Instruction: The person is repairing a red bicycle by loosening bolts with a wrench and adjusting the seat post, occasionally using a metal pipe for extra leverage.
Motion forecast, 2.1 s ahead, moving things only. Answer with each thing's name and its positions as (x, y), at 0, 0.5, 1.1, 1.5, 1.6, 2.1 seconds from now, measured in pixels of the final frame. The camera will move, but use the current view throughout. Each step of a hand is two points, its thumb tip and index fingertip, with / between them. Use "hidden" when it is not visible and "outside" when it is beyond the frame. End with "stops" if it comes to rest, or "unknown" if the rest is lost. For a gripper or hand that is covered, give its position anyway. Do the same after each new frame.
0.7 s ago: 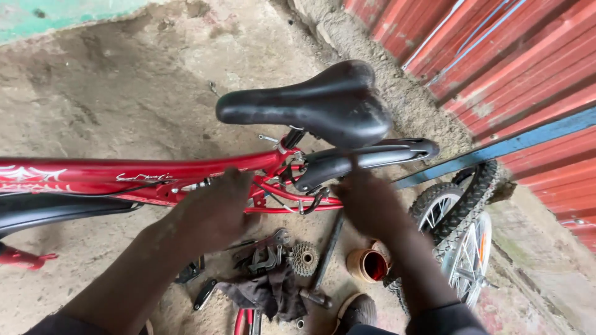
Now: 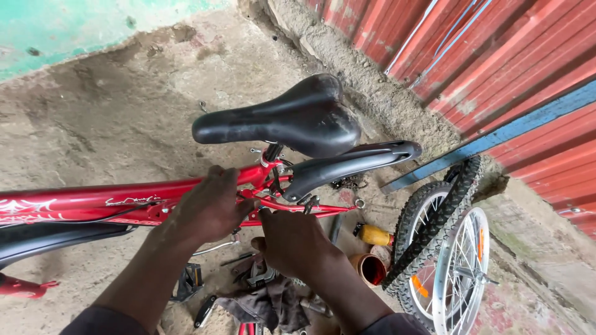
left hand: (251, 202)/(235, 181) (238, 173)/(222, 155) (210, 151)/(206, 149) (206, 149)/(209, 140) (207, 148)/(211, 141) (220, 149)/(226, 151)
right hand: (263, 243)/(267, 219) (303, 187)/(312, 167) (316, 181)/(324, 175) (338, 172)/(342, 171) (336, 170)/(340, 170) (332, 169)/(341, 168)

